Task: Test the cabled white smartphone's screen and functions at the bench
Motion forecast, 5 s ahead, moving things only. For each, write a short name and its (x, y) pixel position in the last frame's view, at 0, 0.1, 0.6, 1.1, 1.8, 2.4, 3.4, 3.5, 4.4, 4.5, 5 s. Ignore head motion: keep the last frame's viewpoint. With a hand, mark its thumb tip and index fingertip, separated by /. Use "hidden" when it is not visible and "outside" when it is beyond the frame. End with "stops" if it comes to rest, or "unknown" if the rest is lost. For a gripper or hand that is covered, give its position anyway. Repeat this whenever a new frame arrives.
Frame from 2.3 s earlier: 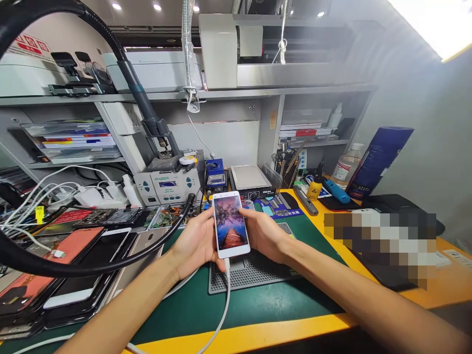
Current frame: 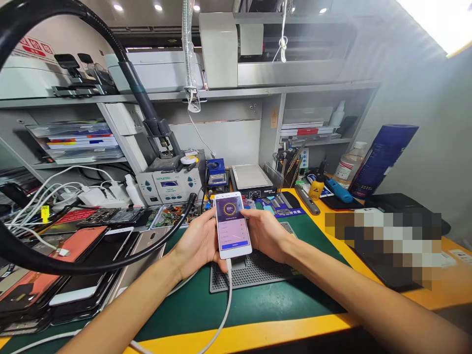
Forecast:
right hand: (239, 211)/(226, 217) (239, 210)/(225, 216) (239, 209)/(225, 216) (239, 210)/(225, 214) (241, 208)/(231, 213) (245, 199)/(232, 217) (243, 201)/(229, 211) stops

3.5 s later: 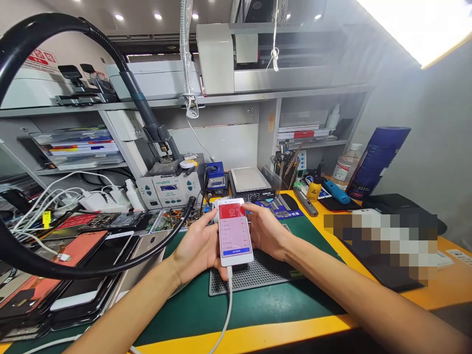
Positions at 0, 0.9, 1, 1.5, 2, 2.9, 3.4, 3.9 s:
left hand: (221, 210)/(247, 226) (220, 211)/(246, 225) (221, 211)/(246, 226) (220, 211)/(245, 225) (222, 211)/(246, 227) (219, 208)/(242, 225) (218, 251)/(212, 239) outside
right hand: (240, 204)/(227, 214) (241, 205)/(228, 217) (241, 206)/(228, 217) (240, 206)/(227, 218) (241, 206)/(228, 216) (242, 210)/(231, 217) (246, 206)/(238, 214) (247, 206)/(240, 214)

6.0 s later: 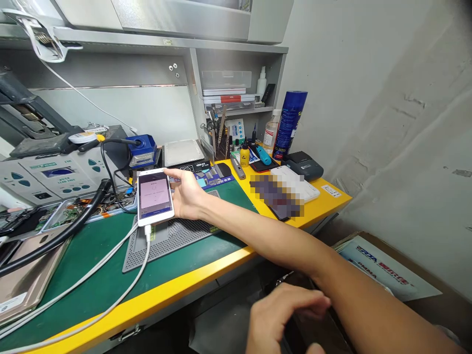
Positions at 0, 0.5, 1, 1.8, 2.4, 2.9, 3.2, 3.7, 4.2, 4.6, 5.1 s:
white smartphone: (155, 196) (156, 191) (152, 190) (154, 179) (144, 187) (141, 192) (141, 192) (144, 193) stops
left hand: (317, 336)/(311, 291) (321, 326)/(315, 278) unknown
right hand: (164, 174)/(159, 182) (166, 168)/(159, 177) (163, 169)/(156, 176) (167, 157)/(153, 165) (154, 172)/(142, 179) (148, 195)/(143, 186) (145, 193)/(142, 187) (148, 192)/(144, 187) (154, 180)/(142, 188) stops

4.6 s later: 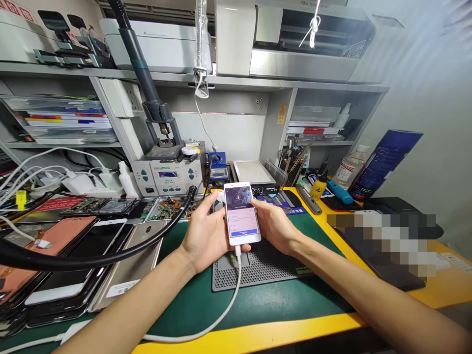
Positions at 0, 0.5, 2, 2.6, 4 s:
left hand: (220, 192)/(248, 201) (221, 193)/(249, 203) (226, 195)/(254, 204) (227, 196)/(254, 204) (233, 208)/(252, 206)

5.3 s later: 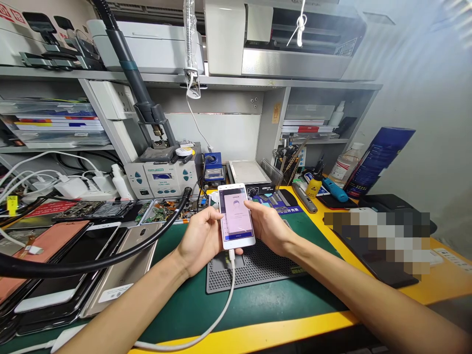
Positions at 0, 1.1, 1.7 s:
right hand: (243, 201)/(225, 207) (239, 227)/(231, 213) (243, 226)/(232, 214)

